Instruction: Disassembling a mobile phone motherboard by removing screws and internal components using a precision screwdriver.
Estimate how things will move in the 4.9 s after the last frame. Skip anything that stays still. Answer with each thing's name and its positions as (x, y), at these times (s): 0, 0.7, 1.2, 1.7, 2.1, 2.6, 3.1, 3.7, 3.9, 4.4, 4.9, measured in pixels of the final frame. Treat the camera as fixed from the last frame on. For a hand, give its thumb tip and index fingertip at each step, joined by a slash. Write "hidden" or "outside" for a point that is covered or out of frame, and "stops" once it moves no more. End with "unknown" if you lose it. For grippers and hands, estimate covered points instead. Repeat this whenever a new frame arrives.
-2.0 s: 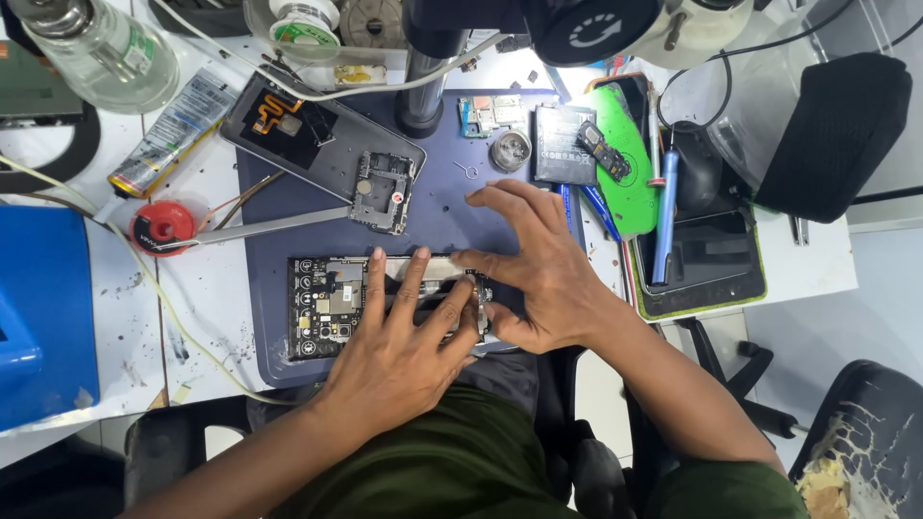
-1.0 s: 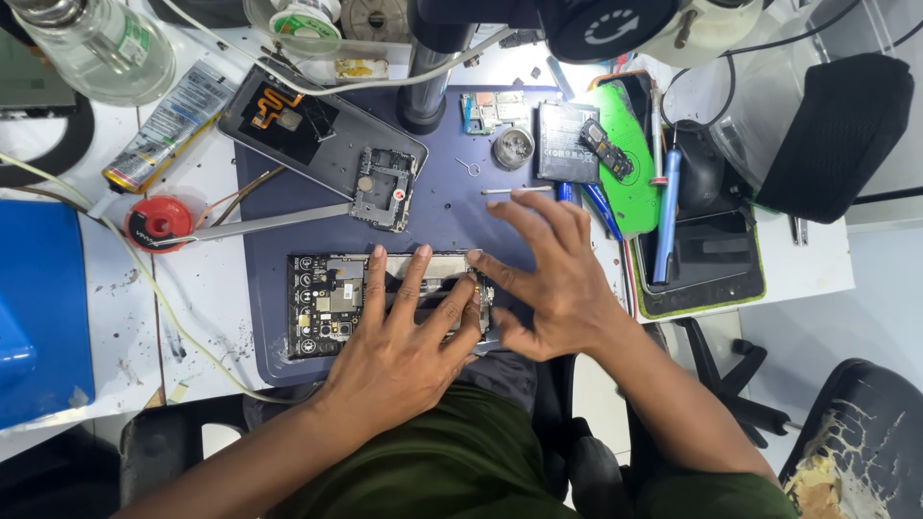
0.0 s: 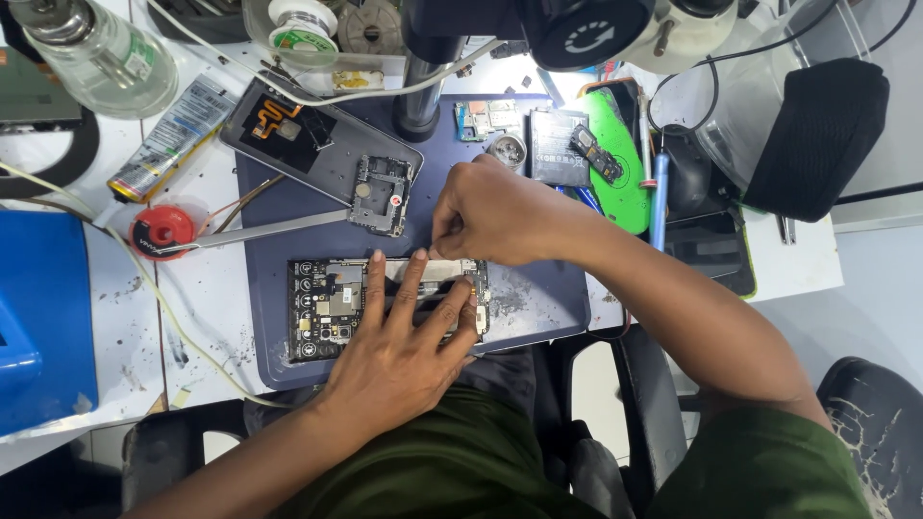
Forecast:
small black speaker module: (596, 154) (596, 154) (596, 154) (596, 154) (596, 154) (596, 154) (596, 154) (610, 149) (614, 203) (489, 299) (483, 299)
right hand: (452, 241)/(458, 264) (454, 243)/(458, 264) (458, 241)/(486, 261) (460, 248)/(476, 267) (480, 255)/(474, 261) (479, 261)/(483, 261) (649, 169)/(651, 161) (623, 153)/(617, 149) (577, 215)/(577, 209) (487, 314)/(499, 267) (482, 316)/(492, 268)

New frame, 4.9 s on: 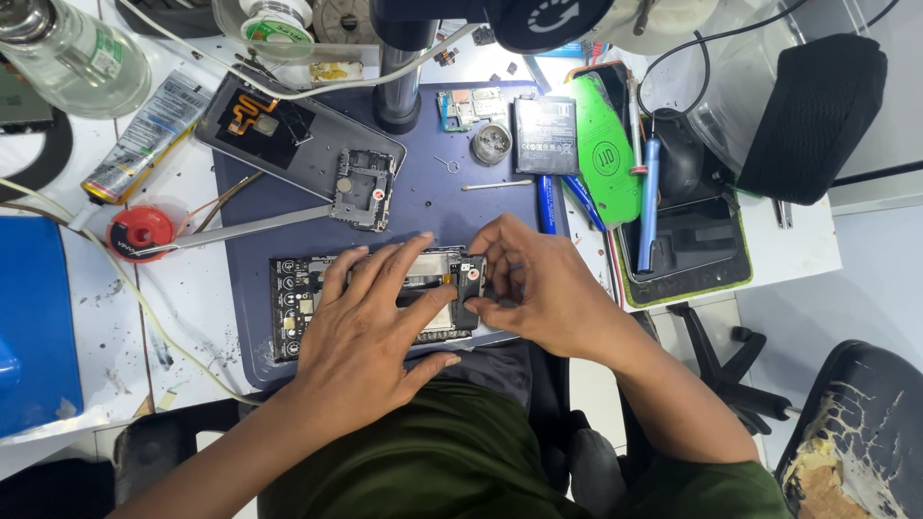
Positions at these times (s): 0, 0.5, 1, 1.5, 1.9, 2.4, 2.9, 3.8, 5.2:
small black speaker module: (469, 291) (463, 290) (463, 291) (462, 290) (462, 288) (458, 284) (450, 296) stops
silver precision screwdriver with pink cap: (635, 128) (635, 128) (635, 128) (635, 128) (635, 128) (635, 128) (635, 128) (635, 128) (415, 162)
left hand: (459, 355)/(448, 291) (457, 353)/(459, 294) (458, 352)/(450, 297) (467, 363)/(465, 288) (462, 286)/(448, 263) (460, 277)/(458, 242) (461, 307)/(467, 248) (458, 296)/(455, 255) (424, 339)/(440, 320)
right hand: (468, 309)/(477, 259) (462, 301)/(461, 251) (461, 303)/(463, 259) (483, 282)/(500, 288) (454, 325)/(493, 311) (461, 316)/(479, 303) (465, 331)/(506, 356) (681, 180)/(686, 181) (392, 169)/(428, 155)

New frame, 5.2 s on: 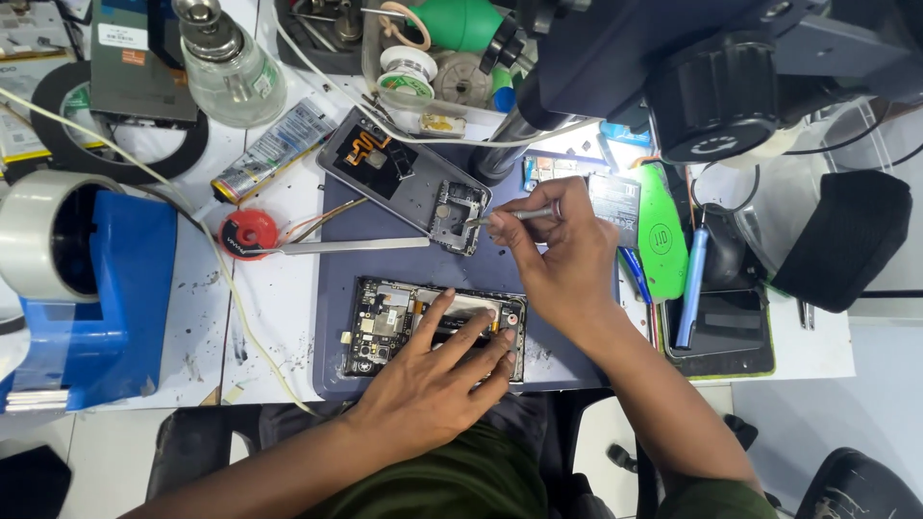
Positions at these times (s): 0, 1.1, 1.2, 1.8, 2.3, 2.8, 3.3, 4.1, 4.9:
silver precision screwdriver with pink cap: (519, 216) (598, 350) (600, 353) (606, 371) (622, 345) (590, 342) (609, 361) (606, 369) (600, 379)
left hand: (488, 374)/(504, 359) (506, 360)/(504, 353) (509, 361)/(496, 363) (512, 363)/(495, 359) (531, 388)/(513, 355) (523, 383)/(508, 360) (518, 372)/(508, 336) (510, 359)/(512, 339) (518, 366)/(507, 347)
right hand: (496, 218)/(531, 212) (582, 359)/(624, 350) (585, 361)/(627, 354) (583, 386)/(628, 380) (597, 355)/(640, 352) (558, 352)/(569, 343) (591, 375)/(630, 366) (583, 386)/(622, 380) (574, 401)/(618, 395)

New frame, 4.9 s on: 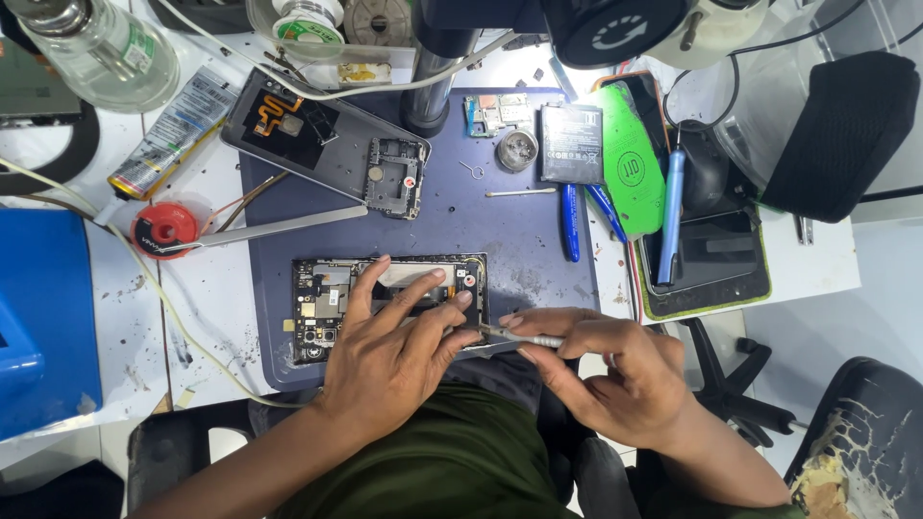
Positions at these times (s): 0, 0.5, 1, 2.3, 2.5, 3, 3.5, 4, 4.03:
silver precision screwdriver with pink cap: (545, 340) (545, 300) (535, 299) hidden hidden (453, 158) (463, 175) (551, 246) (551, 247)
right hand: (526, 366)/(568, 355) (527, 312)/(550, 306) (524, 313)/(530, 303) (503, 293)/(488, 264) (492, 294)/(495, 254) (418, 165)/(454, 152) (427, 183)/(464, 169) (527, 259)/(571, 242) (527, 259)/(570, 241)

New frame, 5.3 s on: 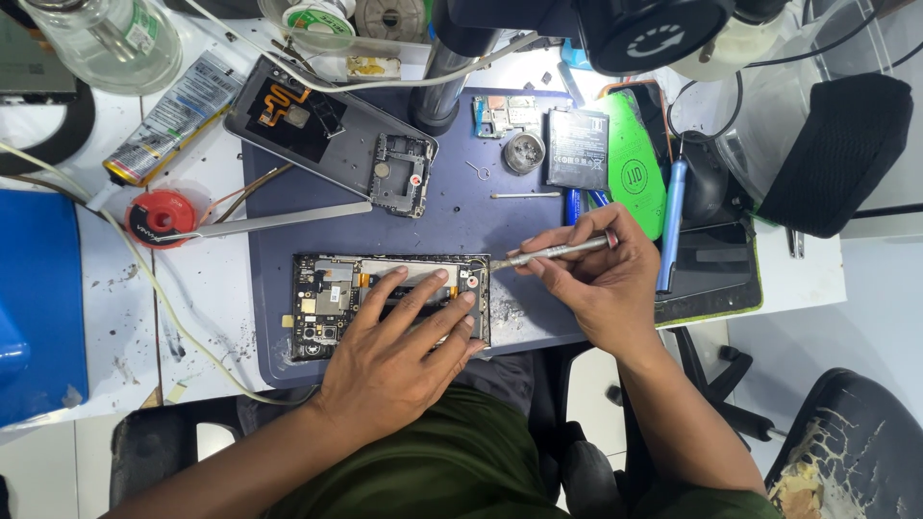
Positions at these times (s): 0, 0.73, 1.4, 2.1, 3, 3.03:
silver precision screwdriver with pink cap: (554, 252) (555, 298) (571, 271) (555, 282) (532, 295) (532, 295)
left hand: (482, 344)/(465, 325) (469, 318)/(462, 313) (472, 329)/(465, 334) (462, 361)/(449, 349) (454, 359)/(438, 365) (454, 359)/(439, 364)
right hand: (533, 263)/(576, 248) (535, 310)/(582, 292) (549, 276)/(593, 263) (531, 292)/(566, 275) (510, 304)/(543, 286) (510, 304)/(543, 286)

